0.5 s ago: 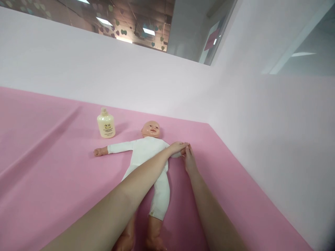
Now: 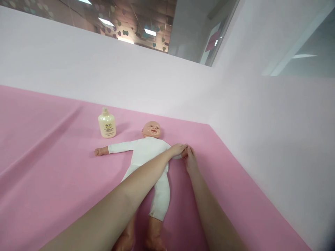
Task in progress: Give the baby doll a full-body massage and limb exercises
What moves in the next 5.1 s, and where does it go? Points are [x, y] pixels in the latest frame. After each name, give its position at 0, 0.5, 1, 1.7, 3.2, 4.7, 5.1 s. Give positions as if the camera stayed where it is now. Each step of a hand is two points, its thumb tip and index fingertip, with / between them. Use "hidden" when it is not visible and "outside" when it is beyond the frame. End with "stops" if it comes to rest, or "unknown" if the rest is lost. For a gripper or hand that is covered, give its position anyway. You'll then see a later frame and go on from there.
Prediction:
left hand: [188, 143]/[187, 152] [187, 142]/[187, 152] [191, 146]/[188, 154] [188, 144]/[188, 152] [193, 150]/[188, 155] [193, 152]/[188, 154] [188, 143]/[187, 152]
right hand: [188, 145]/[185, 146] [189, 146]/[184, 145] [190, 145]/[184, 145] [187, 146]/[185, 146] [195, 145]/[186, 146] [196, 145]/[186, 145] [185, 147]/[185, 145]

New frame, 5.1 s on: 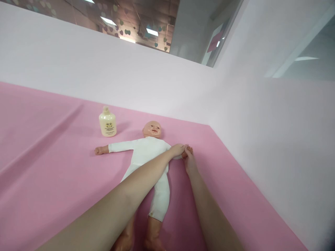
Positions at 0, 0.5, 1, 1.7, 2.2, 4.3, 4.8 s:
left hand: [188, 144]/[187, 153] [191, 144]/[187, 152] [194, 154]/[188, 154] [189, 143]/[190, 150] unknown

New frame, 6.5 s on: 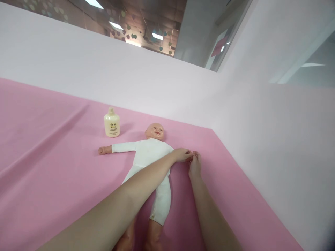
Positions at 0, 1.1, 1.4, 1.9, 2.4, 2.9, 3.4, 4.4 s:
left hand: [193, 153]/[189, 157] [188, 144]/[190, 147] [167, 139]/[170, 143] [119, 150]/[115, 147] [112, 135]/[112, 136] [118, 136]/[117, 135] [117, 136]/[121, 140] [118, 137]/[121, 140]
right hand: [193, 152]/[193, 151] [194, 151]/[197, 150] [192, 152]/[198, 150] [193, 153]/[198, 149] [159, 144]/[158, 136] unknown

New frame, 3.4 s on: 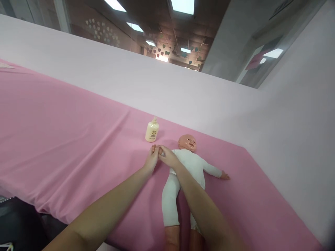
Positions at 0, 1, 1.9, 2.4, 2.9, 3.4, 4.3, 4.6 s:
right hand: [157, 154]/[155, 148] [156, 157]/[154, 150] [155, 155]/[154, 150] [159, 151]/[155, 144] [161, 146]/[155, 144] [155, 154]/[155, 147] stops

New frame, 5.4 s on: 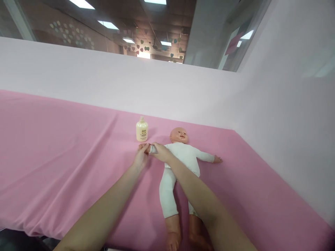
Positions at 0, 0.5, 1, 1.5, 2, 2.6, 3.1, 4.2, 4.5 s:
left hand: [149, 143]/[146, 145] [141, 140]/[142, 142] [144, 139]/[143, 141] [141, 139]/[147, 142] [141, 140]/[146, 143] [146, 139]/[147, 142] [151, 143]/[148, 144] [148, 141]/[145, 143] [144, 140]/[145, 143]

